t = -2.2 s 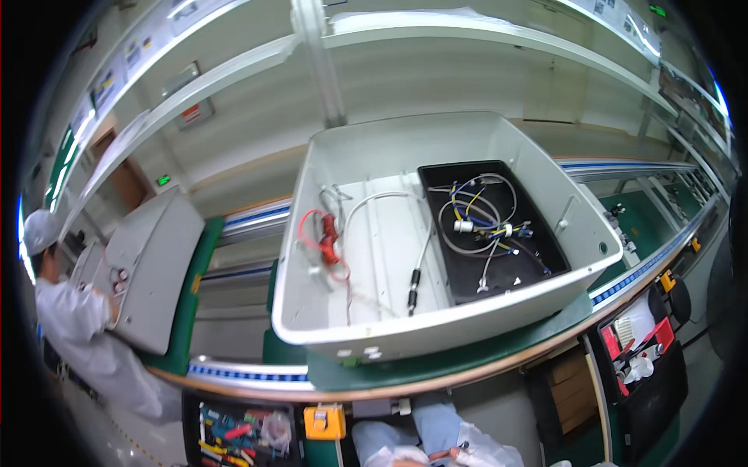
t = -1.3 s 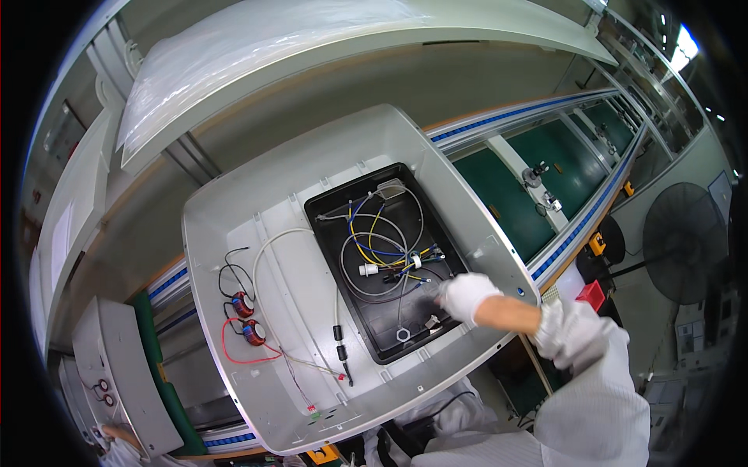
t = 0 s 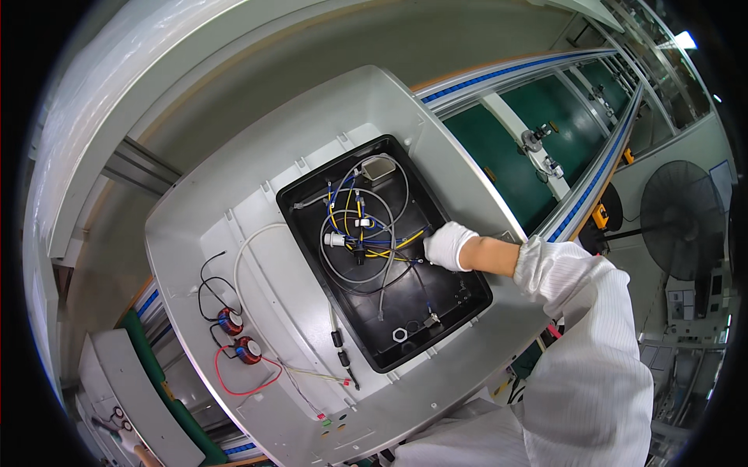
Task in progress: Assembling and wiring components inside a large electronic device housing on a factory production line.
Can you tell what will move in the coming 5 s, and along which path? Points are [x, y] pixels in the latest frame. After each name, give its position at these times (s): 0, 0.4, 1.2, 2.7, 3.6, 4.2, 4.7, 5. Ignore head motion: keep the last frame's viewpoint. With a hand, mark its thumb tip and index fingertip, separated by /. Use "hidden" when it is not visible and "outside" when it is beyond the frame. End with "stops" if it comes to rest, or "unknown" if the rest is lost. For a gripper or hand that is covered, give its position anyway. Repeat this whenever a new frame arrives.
long screwdriver with red handle: hidden hidden outside outside [375, 446] [373, 425] [374, 437] [377, 443]
left hand: [352, 466]/outside outside outside outside [387, 453]/[390, 445] [384, 429]/[388, 429] [384, 440]/[389, 441] [387, 447]/[390, 447]
right hand: [440, 255]/[440, 251] [447, 265]/[446, 262] [398, 389]/[393, 383] outside [341, 441]/[331, 431] [369, 404]/[361, 401] [361, 408]/[360, 401] [363, 406]/[359, 402]

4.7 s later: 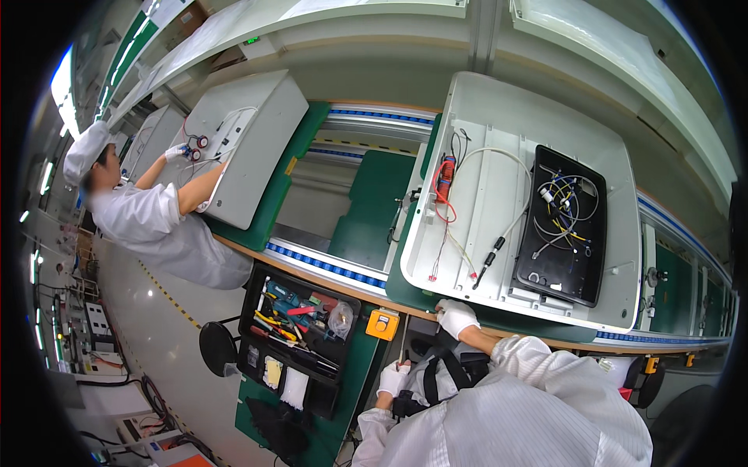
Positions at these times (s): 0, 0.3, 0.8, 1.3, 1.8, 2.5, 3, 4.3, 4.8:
long screwdriver with red handle: [402, 354] [399, 360] [398, 352] [339, 360] [328, 338] [332, 352] hidden [339, 391] [370, 366]
left hand: [409, 362]/[404, 369] [404, 369]/[399, 375] [403, 361]/[397, 362] [356, 364]/[353, 356] [341, 340]/[342, 339] [344, 355]/[344, 353] [335, 360]/[337, 363] [359, 398]/[359, 397] [383, 375]/[384, 371]
right hand: [441, 313]/[442, 310] [442, 314]/[440, 311] [445, 321]/[438, 316] [456, 316]/[452, 308] [469, 320]/[469, 319] [464, 316]/[467, 316] [437, 288]/[436, 285] [507, 48]/[497, 35] [462, 315]/[461, 313]

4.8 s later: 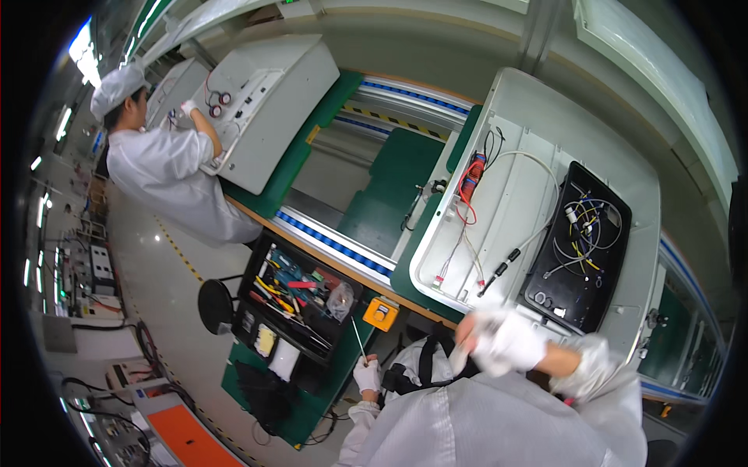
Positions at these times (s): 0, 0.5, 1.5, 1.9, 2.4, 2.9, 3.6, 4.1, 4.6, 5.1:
long screwdriver with red handle: [362, 349] [368, 367] [372, 371] [371, 371] [371, 372] [373, 350] [372, 347] [373, 333] [375, 315] [410, 327]
left hand: [374, 361]/[375, 357] [379, 377]/[381, 373] [382, 381]/[384, 379] [383, 381]/[383, 378] [381, 381]/[382, 378] [394, 373]/[387, 354] [395, 360]/[396, 361] [380, 347]/[381, 348] [412, 325]/[411, 323] [439, 334]/[437, 338]
right hand: [464, 339]/[464, 335] [445, 311]/[449, 308] [446, 298]/[450, 296] [446, 296]/[451, 293] [446, 295]/[450, 295] [407, 349]/[413, 350] [411, 340]/[410, 340] [581, 63]/[581, 63] [514, 192]/[506, 192] [458, 340]/[455, 334]

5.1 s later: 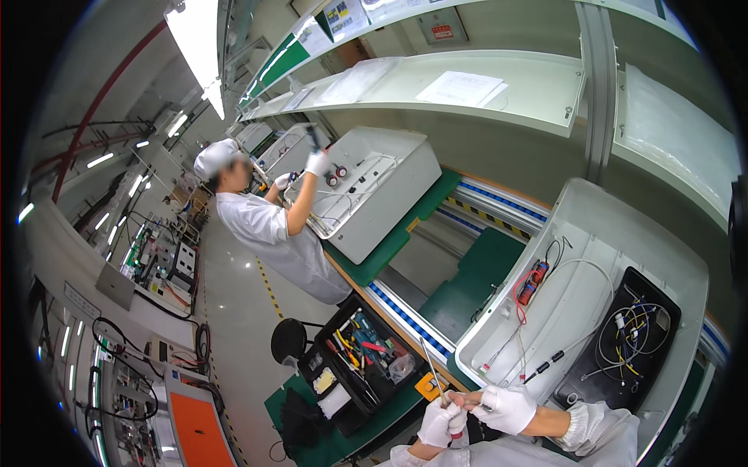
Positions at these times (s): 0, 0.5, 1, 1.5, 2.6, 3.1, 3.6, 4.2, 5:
long screwdriver with red handle: [441, 391] [430, 389] [432, 397] [414, 402] [430, 406] [461, 402] [462, 403] [461, 403] [434, 408]
left hand: [462, 402]/[460, 405] [444, 403]/[447, 406] [427, 418]/[437, 408] [411, 423]/[422, 414] [418, 420]/[432, 417] [451, 417]/[457, 416] [451, 418]/[458, 416] [455, 419]/[462, 417] [425, 414]/[427, 415]
right hand: [473, 408]/[472, 403] [452, 409]/[462, 406] [441, 359]/[439, 360] [432, 366]/[431, 368] [460, 384]/[460, 381] [484, 388]/[485, 384] [484, 388]/[486, 383] [477, 388]/[473, 397] [501, 427]/[498, 438]

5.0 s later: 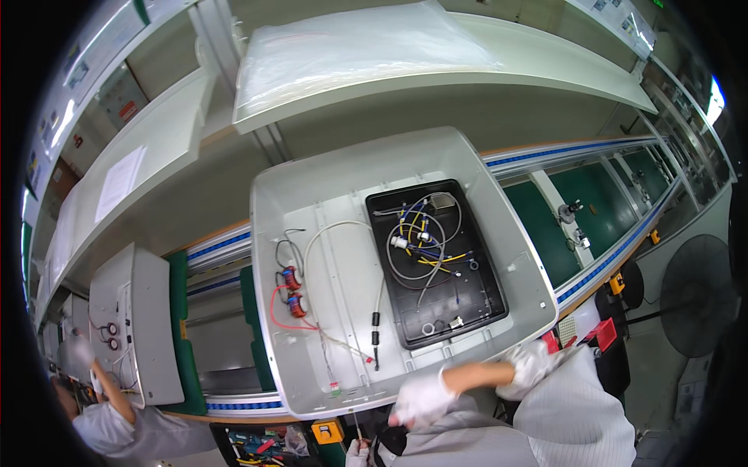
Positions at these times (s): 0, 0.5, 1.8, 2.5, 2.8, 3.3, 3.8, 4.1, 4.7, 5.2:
long screwdriver with red handle: [359, 434] [356, 452] [354, 446] [356, 444] [356, 444] [353, 444] [356, 444] [359, 445] [371, 445] [372, 445]
small square connector with thin wires: [456, 322] [456, 322] [456, 322] [456, 322] [448, 320] [449, 302] [448, 308] [411, 348] [358, 387] hidden
left hand: [361, 445]/[363, 443] [360, 454]/[366, 454] [356, 452]/[359, 449] [361, 451]/[364, 449] [362, 450]/[366, 450] [356, 450]/[359, 448] [359, 449]/[363, 450] [367, 449]/[369, 448] [379, 447]/[380, 447] [378, 445]/[377, 444]
right hand: [394, 422]/[409, 423] [478, 292]/[479, 292] [473, 303]/[472, 300] [448, 320]/[447, 316] [448, 323]/[447, 320] [461, 285]/[461, 286] [444, 299]/[445, 304] [405, 340]/[403, 345] [349, 382]/[350, 385] [346, 389]/[352, 387]

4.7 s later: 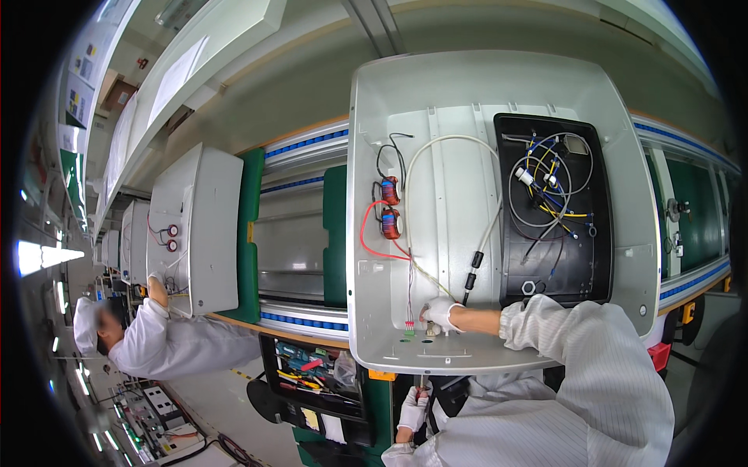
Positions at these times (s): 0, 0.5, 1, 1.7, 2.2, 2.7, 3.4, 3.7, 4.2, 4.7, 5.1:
long screwdriver with red handle: [420, 388] [420, 390] hidden hidden hidden hidden hidden hidden hidden hidden [430, 363]
left hand: [426, 392]/[427, 392] [426, 391]/[426, 389] [435, 369]/[433, 365] [428, 359]/[425, 354] [424, 362]/[422, 358] [413, 388]/[411, 380] [427, 355]/[426, 350] [424, 361]/[422, 357] [420, 368]/[418, 363] [429, 364]/[428, 361] [428, 377]/[431, 372]
right hand: [424, 318]/[423, 321] [419, 326]/[426, 324] [449, 291]/[450, 288] [452, 266]/[455, 263] [445, 281]/[446, 281] [454, 282]/[454, 282] [452, 269]/[449, 266] [450, 270]/[447, 266] [447, 274]/[443, 270] [458, 279]/[454, 274] [443, 320]/[442, 317]

